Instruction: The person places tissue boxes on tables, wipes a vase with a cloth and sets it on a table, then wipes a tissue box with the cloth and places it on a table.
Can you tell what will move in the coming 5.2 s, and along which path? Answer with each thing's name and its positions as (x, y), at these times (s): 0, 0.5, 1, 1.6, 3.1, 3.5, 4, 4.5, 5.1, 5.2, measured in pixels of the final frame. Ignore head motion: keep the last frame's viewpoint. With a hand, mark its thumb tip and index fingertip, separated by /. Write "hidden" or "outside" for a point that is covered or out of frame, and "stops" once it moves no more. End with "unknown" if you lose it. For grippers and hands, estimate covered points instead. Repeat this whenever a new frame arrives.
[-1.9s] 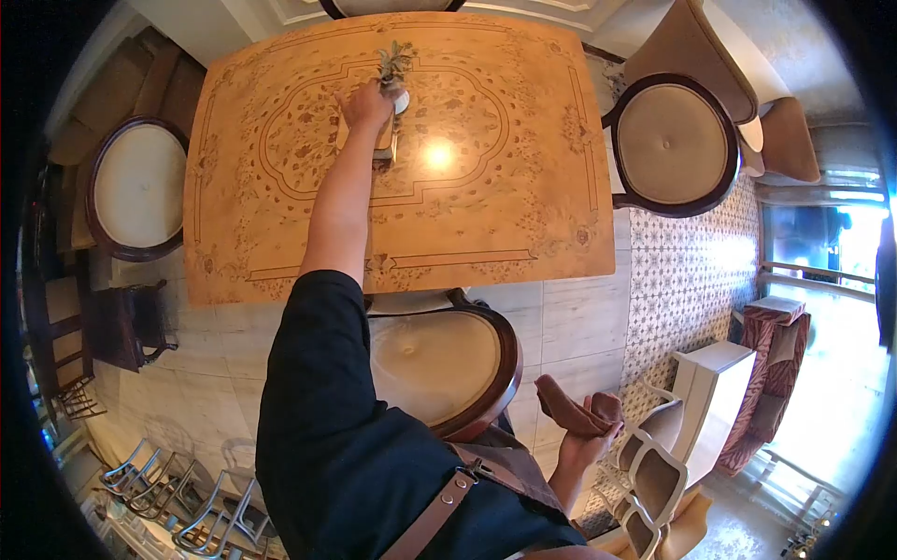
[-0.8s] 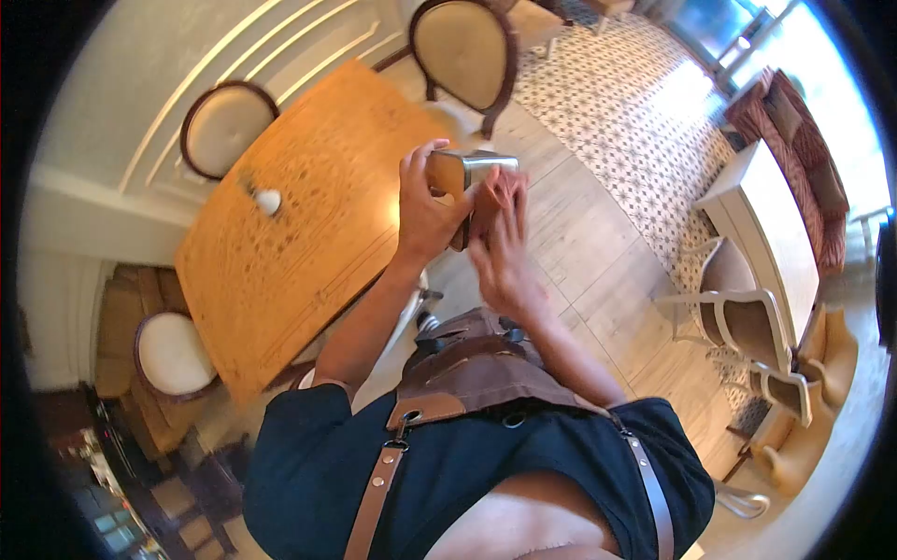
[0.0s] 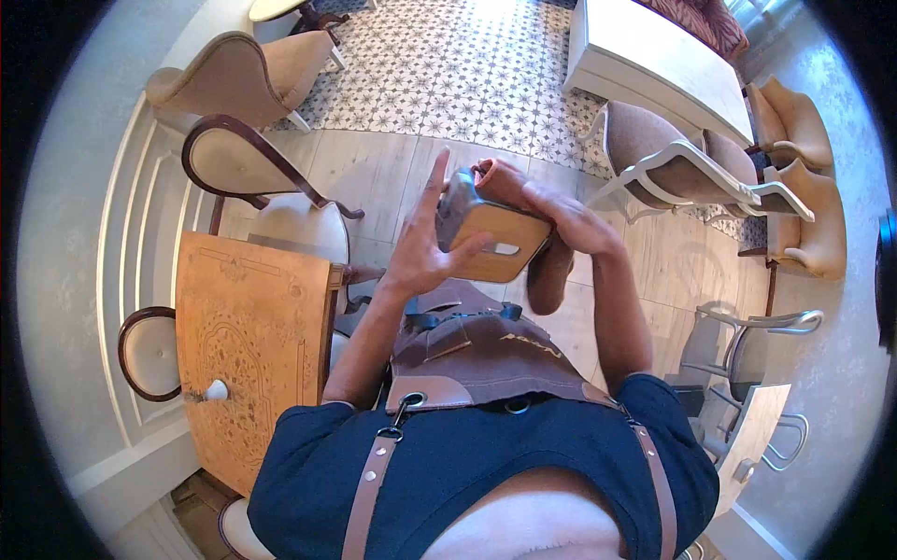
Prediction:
clear tissue box with wooden lid: (491, 228) (404, 78) (386, 6) outside outside outside outside outside outside outside
brown cleaning cloth: (540, 238) (417, 53) outside outside outside outside outside outside outside outside
left hand: (491, 240)/(439, 154) (412, 86)/(361, 39) (392, 10)/outside outside outside outside outside outside outside outside
right hand: (528, 187)/(494, 170) (427, 52)/(413, 45) outside outside outside outside outside outside outside outside

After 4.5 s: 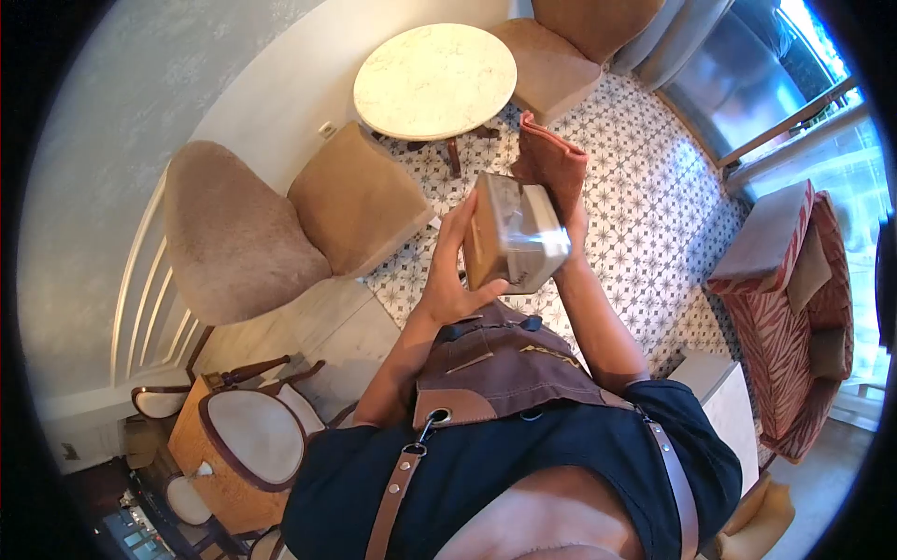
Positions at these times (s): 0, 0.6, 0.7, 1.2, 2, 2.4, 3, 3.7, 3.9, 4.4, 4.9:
clear tissue box with wooden lid: (513, 234) (500, 116) (492, 82) (433, 68) (434, 53) hidden hidden hidden hidden hidden hidden
brown cleaning cloth: (551, 165) (528, 100) (529, 116) (526, 94) (536, 149) (487, 320) (369, 493) outside outside outside outside
left hand: (507, 283)/(473, 197) (502, 142)/(489, 79) (496, 118)/(480, 65) (445, 86)/(421, 62) (469, 73)/(455, 53) (493, 320)/(498, 327) (385, 525)/(385, 520) outside outside outside outside
right hand: (574, 173)/(530, 159) (536, 105)/(508, 103) (529, 95)/(501, 97) (538, 78)/(524, 84) (563, 154)/(564, 153) (490, 330)/(509, 334) (352, 465)/(348, 480) (373, 559)/(371, 559) outside outside outside

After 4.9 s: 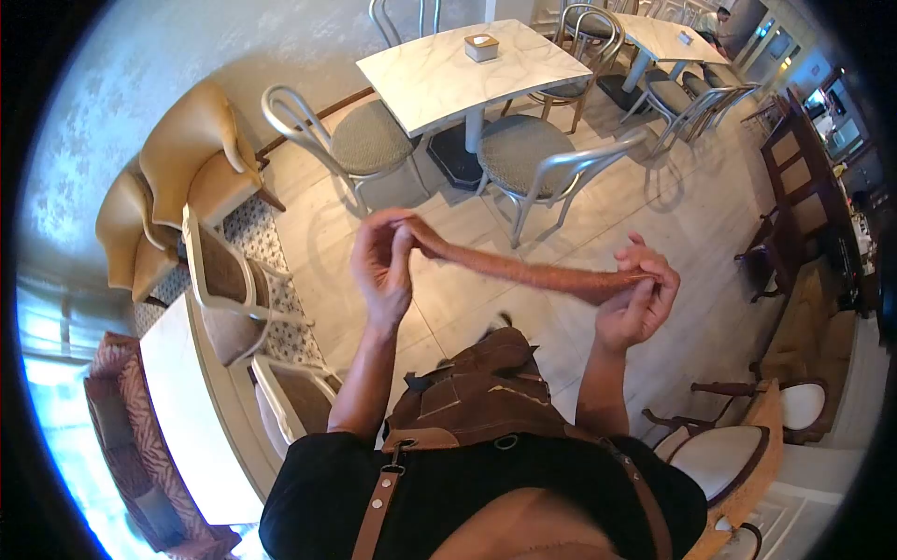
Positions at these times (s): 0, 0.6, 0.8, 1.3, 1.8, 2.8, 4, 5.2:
brown cleaning cloth: (526, 273) (485, 75) (497, 93) (527, 112) (539, 35) (592, 51) (574, 40) (556, 36)
wood-lidded box with tissue sticking out: (481, 48) (481, 48) (481, 48) (485, 42) (510, 38) (543, 46) (533, 36) (529, 20)
left hand: (411, 225)/(411, 212) (471, 65)/(467, 54) (489, 60)/(486, 54) (484, 53)/(476, 27) (505, 49)/(500, 16) (529, 56)/(537, 16) (516, 49)/(525, 1) (524, 36)/outside
right hand: (642, 270)/(634, 255) (498, 61)/(491, 55) (504, 86)/(501, 89) (535, 109)/(537, 114) (536, 38)/(540, 34) (597, 51)/(598, 43) (573, 45)/(569, 40) (551, 36)/(553, 27)

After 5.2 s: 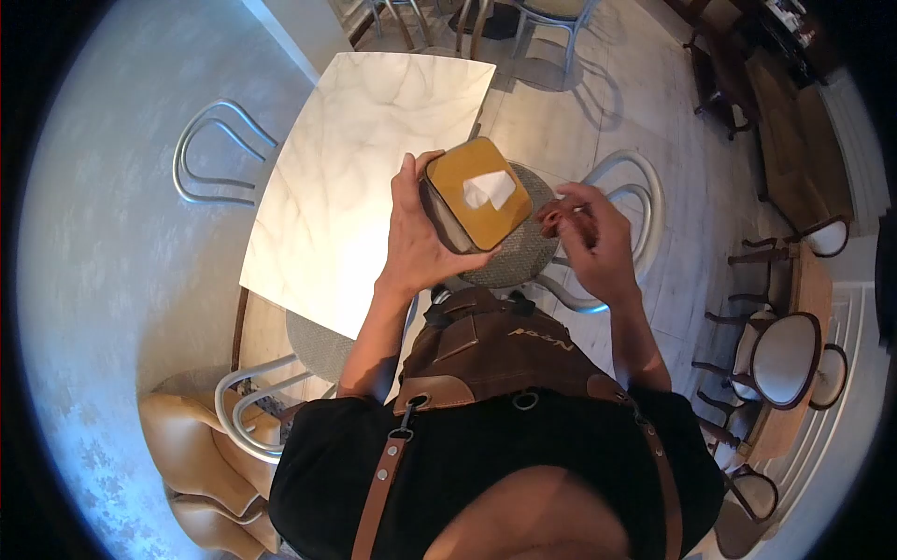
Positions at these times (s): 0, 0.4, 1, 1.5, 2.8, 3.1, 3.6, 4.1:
brown cleaning cloth: (563, 224) (551, 259) (524, 213) (560, 197) (576, 176) (540, 203) (561, 202) (553, 204)
wood-lidded box with tissue sticking out: (474, 196) (511, 198) (470, 184) (494, 169) (492, 173) (472, 203) (506, 197) (496, 224)
left hand: (494, 247)/(407, 153) (528, 278)/(475, 186) (497, 229)/(420, 154) (529, 220)/(420, 154) (433, 190)/(452, 165) (427, 204)/(453, 190) (423, 198)/(464, 185) (442, 195)/(470, 190)
right hand: (550, 226)/(537, 193) (549, 208)/(525, 197) (528, 231)/(529, 209) (534, 229)/(543, 203) (599, 187)/(571, 157) (551, 221)/(545, 181) (577, 189)/(553, 162) (565, 194)/(536, 171)

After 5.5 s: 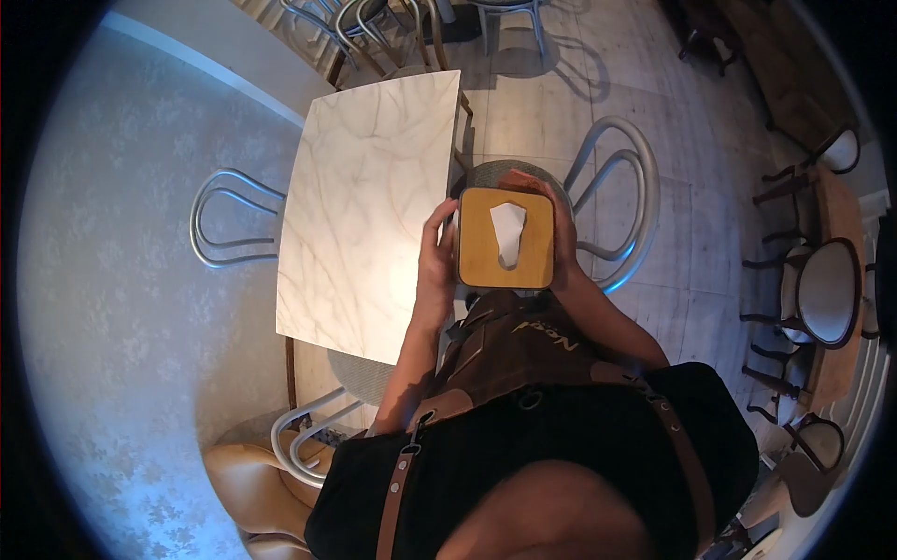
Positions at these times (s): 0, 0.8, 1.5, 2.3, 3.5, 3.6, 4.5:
brown cleaning cloth: (521, 181) (540, 215) (584, 248) (597, 198) (548, 214) (553, 218) (602, 267)
wood-lidded box with tissue sticking out: (506, 239) (483, 224) (531, 232) (554, 250) (522, 262) (527, 267) (521, 252)
left hand: (424, 250)/(457, 208) (524, 273)/(388, 216) (562, 293)/(443, 202) (567, 315)/(448, 212) (462, 246)/(499, 227) (461, 249)/(499, 233) (466, 248)/(474, 226)
right hand: (548, 184)/(513, 177) (558, 190)/(527, 174) (574, 207)/(532, 204) (628, 194)/(568, 152) (556, 190)/(519, 189) (558, 192)/(524, 191) (564, 254)/(528, 244)

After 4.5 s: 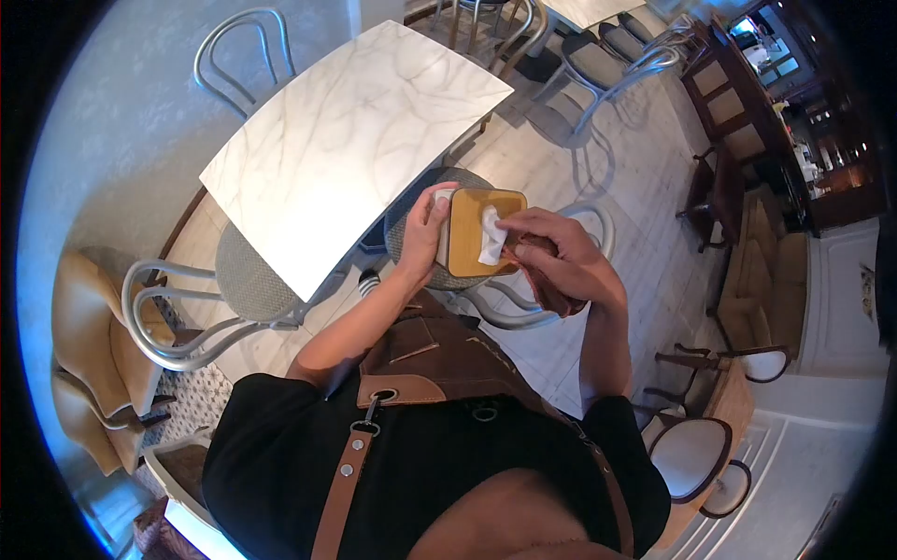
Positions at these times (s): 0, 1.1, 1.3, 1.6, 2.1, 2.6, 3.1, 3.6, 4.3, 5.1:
brown cleaning cloth: (547, 277) (467, 281) (471, 276) (478, 268) (367, 237) (371, 188) (333, 159) (295, 162) (325, 193) (350, 218)
wood-lidded box with tissue sticking out: (481, 232) (482, 213) (516, 242) (472, 204) (359, 155) (322, 159) (306, 183) (317, 242) (347, 182) (323, 159)
left hand: (444, 196)/(457, 188) (436, 184)/(443, 174) (484, 275)/(486, 182) (457, 249)/(438, 154) (359, 212)/(327, 131) (322, 212)/(298, 140) (305, 236)/(287, 154) (287, 282)/(302, 173) (333, 243)/(315, 139) (327, 227)/(282, 136)
right hand: (523, 248)/(501, 222) (522, 237)/(498, 217) (564, 221)/(539, 195) (521, 234)/(493, 212) (409, 203)/(383, 181) (367, 193)/(376, 171) (328, 188)/(338, 152) (284, 171)/(277, 156) (414, 211)/(367, 173) (396, 187)/(358, 161)

